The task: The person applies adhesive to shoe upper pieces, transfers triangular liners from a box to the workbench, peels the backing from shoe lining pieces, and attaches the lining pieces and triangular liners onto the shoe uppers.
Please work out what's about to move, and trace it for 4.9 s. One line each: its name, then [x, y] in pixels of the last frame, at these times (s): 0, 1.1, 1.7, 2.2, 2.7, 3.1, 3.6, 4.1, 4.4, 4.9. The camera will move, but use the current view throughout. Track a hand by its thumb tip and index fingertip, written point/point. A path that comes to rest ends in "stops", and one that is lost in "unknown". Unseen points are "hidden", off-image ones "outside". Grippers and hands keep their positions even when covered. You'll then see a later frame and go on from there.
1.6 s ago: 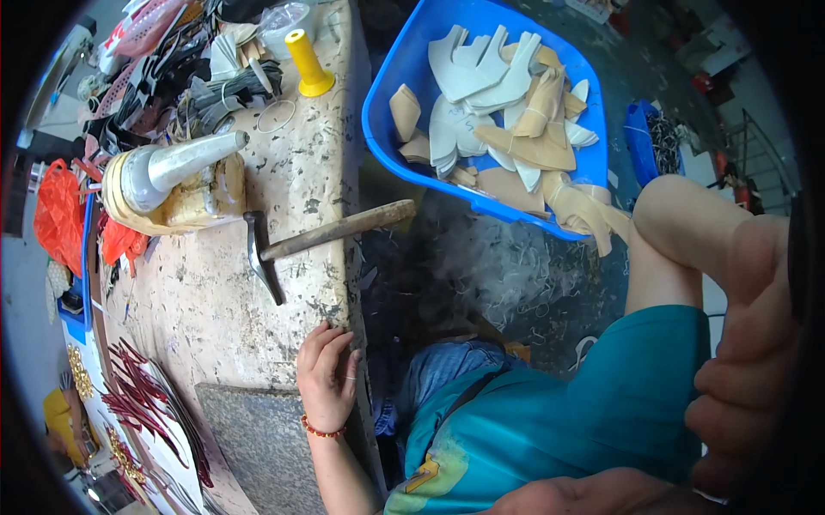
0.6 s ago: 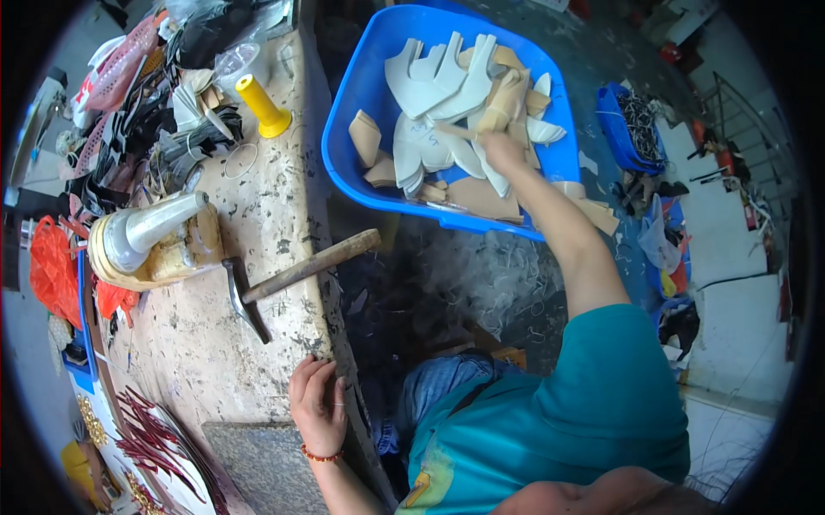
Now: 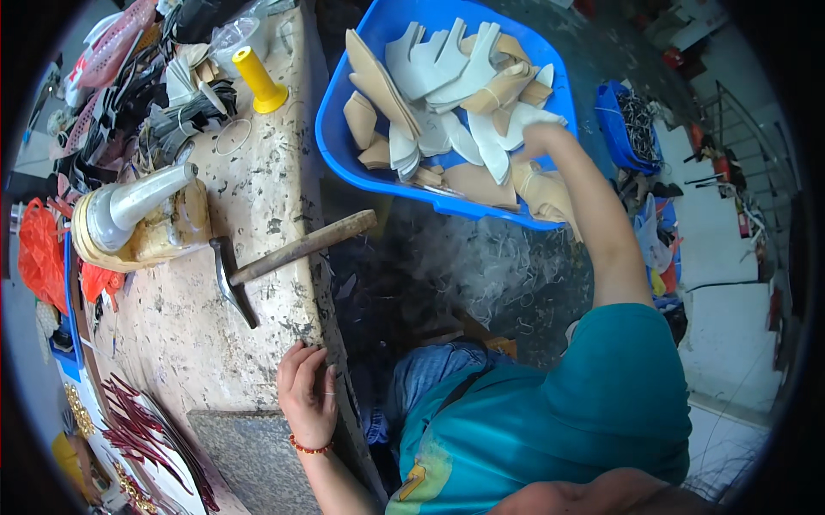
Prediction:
large stack of beige shoe uppers: [547, 193] [299, 453] [323, 468] [296, 444] [262, 460] [300, 474] [288, 484] [255, 465] [258, 429] [250, 425]
white elastic band: hidden [304, 492] outside [338, 509] [258, 473] [288, 498] [276, 505] [313, 494] [338, 484] [279, 147]
left hand: [329, 369]/[322, 354] [257, 507]/[258, 463] [274, 504]/[268, 486] [229, 479]/[233, 455] [206, 486]/[193, 463] [237, 489]/[238, 461] [226, 485]/[228, 458] [190, 453]/[207, 432] [185, 450]/[186, 427] [197, 457]/[193, 434]
right hand: [519, 165]/[530, 145] [306, 489]/[281, 466] outside/[310, 508] outside/[373, 513] [263, 460]/[262, 459] [297, 486]/[285, 481] [291, 507]/[285, 495] [355, 514]/[351, 506] [392, 483]/[390, 480] [290, 141]/[285, 130]

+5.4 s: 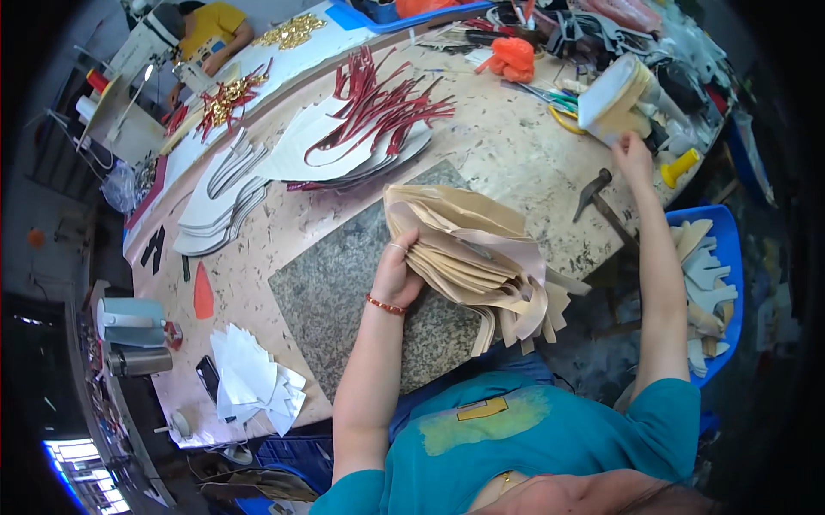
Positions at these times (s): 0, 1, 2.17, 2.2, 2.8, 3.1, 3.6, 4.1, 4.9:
large stack of beige shoe uppers: [474, 255] [433, 306] [410, 326] [410, 332] [429, 319] [443, 322] [416, 324] [406, 314] [357, 291]
thin batch of beige shoe uppers: hidden hidden [402, 263] [401, 268] [679, 258] [738, 294] [637, 212] [547, 203] [547, 203]
left hand: [411, 227]/[427, 218] [399, 259]/[387, 224] [359, 297]/[365, 276] [360, 287]/[367, 267] [418, 319]/[409, 290] [426, 323]/[421, 294] [391, 273]/[390, 246] [379, 301]/[360, 288] [397, 323]/[399, 305]
right hand: [615, 144]/[621, 136] [453, 267]/[448, 240] [431, 293]/[421, 275] [432, 294]/[423, 281] [746, 230]/[730, 228] [776, 216]/[768, 218] [614, 142]/[606, 134] [419, 271]/[416, 244] [401, 302]/[410, 298]

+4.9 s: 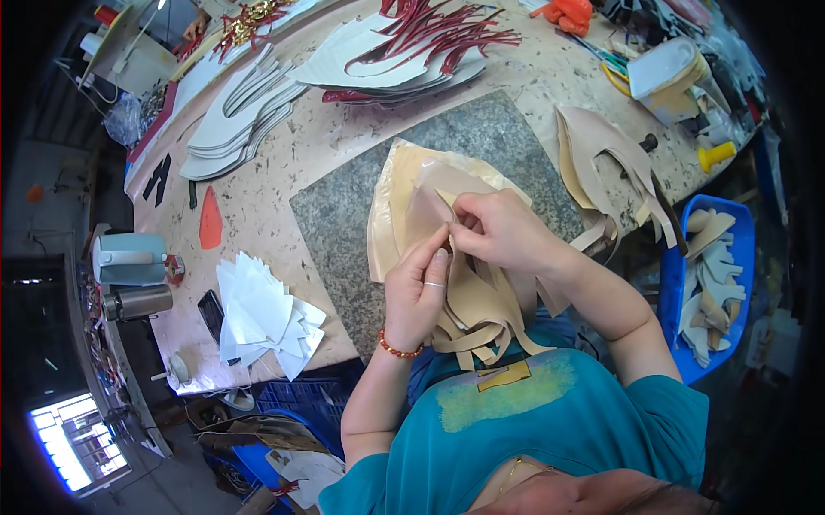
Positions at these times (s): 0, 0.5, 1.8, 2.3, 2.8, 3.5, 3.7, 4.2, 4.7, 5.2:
thin batch of beige shoe uppers: hidden hidden [431, 226] [431, 228] [351, 313] [161, 442] [242, 434] [337, 256] stops
few glossy beige shoe uppers: hidden hidden hidden [455, 229] [451, 225] [449, 239] [452, 242] [709, 363] [559, 229] [716, 246]
left hand: [445, 253]/[446, 234] [449, 249]/[447, 238] [448, 254]/[447, 238] [440, 256]/[442, 244] [295, 321]/[305, 292] [116, 460]/[100, 449] [154, 420]/[130, 383] [286, 217]/[289, 179] [543, 228]/[540, 199] [547, 149]/[546, 135]
right hand: [453, 230]/[461, 227] [466, 242]/[461, 236] [463, 246]/[469, 242] [472, 248]/[478, 243] [488, 198]/[487, 187] [474, 224]/[482, 179] [472, 227]/[473, 198] [738, 328]/[712, 315] [578, 199]/[570, 179] [719, 181]/[708, 162]

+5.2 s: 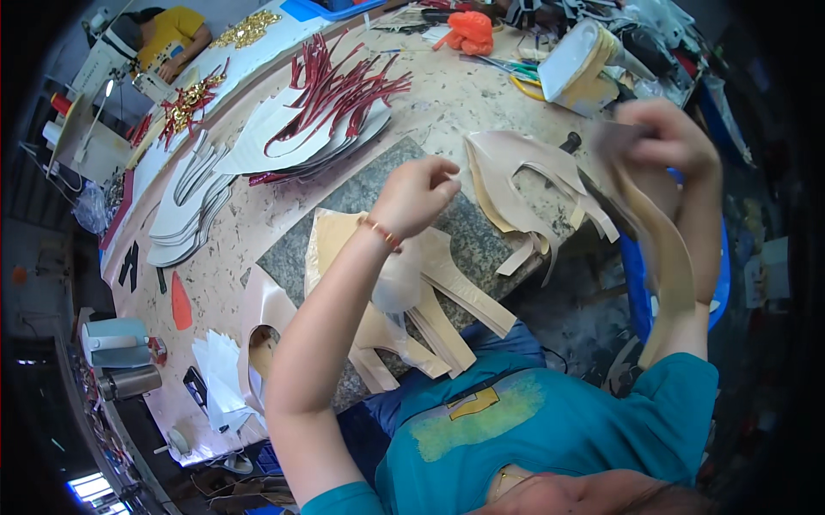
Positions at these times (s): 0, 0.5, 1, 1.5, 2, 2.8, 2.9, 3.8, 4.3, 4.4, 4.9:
large stack of beige shoe uppers: [393, 283] [393, 283] [393, 283] [393, 283] [393, 283] [362, 271] [362, 267] [380, 280] [386, 284] stops
thin batch of beige shoe uppers: [522, 174] [522, 174] [540, 188] [628, 177] [508, 148] stops
few glossy beige shoe uppers: [651, 225] [531, 175] [537, 169] [627, 172] hidden hidden hidden hidden hidden hidden hidden
single beige shoe upper: hidden hidden [512, 171] [311, 180] [197, 398] hidden hidden hidden hidden hidden hidden
left hand: [450, 186]/[451, 170] [480, 147]/[463, 135] [491, 127]/[494, 134] [221, 178]/[240, 159] [183, 374]/[177, 361] [322, 283]/[303, 255] [340, 279]/[326, 260] [366, 296]/[370, 291] [377, 302]/[376, 299] stops
right hand: [637, 157]/[621, 141] [515, 148]/[508, 131] [558, 134]/[551, 123] [692, 96]/[676, 104] [452, 118]/[432, 93] [374, 237]/[366, 209] [367, 227]/[362, 200] [377, 281]/[381, 284] [382, 294]/[390, 292] [384, 295]/[390, 294] [391, 300]/[393, 298]

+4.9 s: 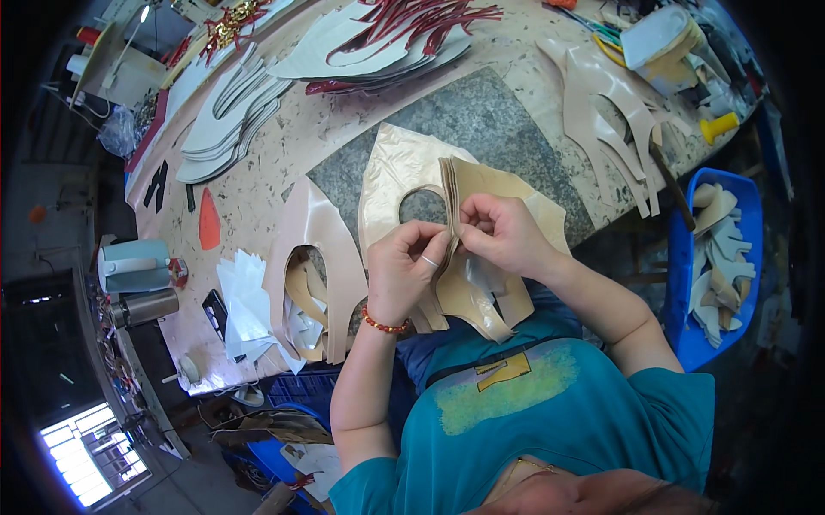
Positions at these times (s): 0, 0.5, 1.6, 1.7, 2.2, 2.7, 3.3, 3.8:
left hand: [443, 235]/[443, 233] [439, 239]/[442, 236] [440, 241]/[442, 236] [440, 240]/[441, 236] [442, 240]/[441, 237] [445, 242]/[437, 227] [440, 247]/[422, 230] [443, 251]/[425, 236]

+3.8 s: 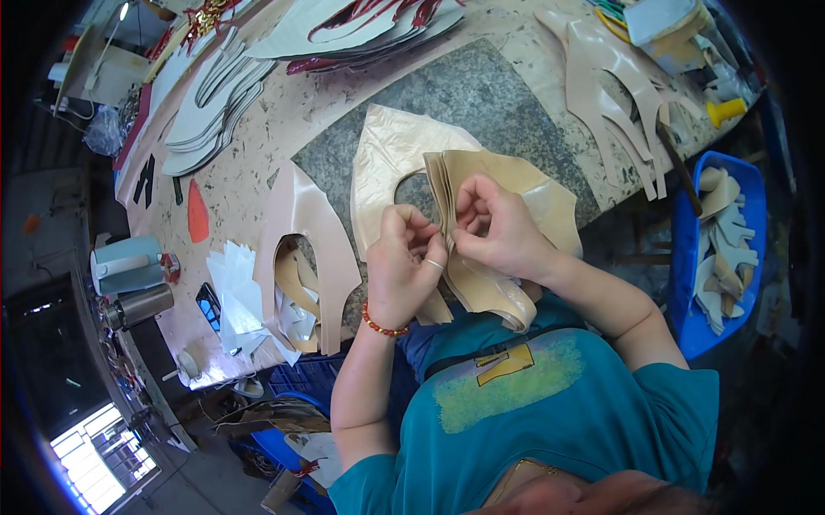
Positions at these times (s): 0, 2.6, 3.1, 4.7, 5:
batch of beige shoe uppers: hidden [218, 414] [220, 435] [290, 249] [290, 249]
left hand: [438, 236]/[419, 220] [226, 332]/[178, 297] [137, 474]/[142, 462] [430, 185]/[384, 137] [428, 207]/[403, 163]
right hand: [453, 232]/[462, 209] [399, 219]/[357, 174] [439, 214]/[393, 174] [465, 146]/[458, 100] [449, 203]/[433, 168]

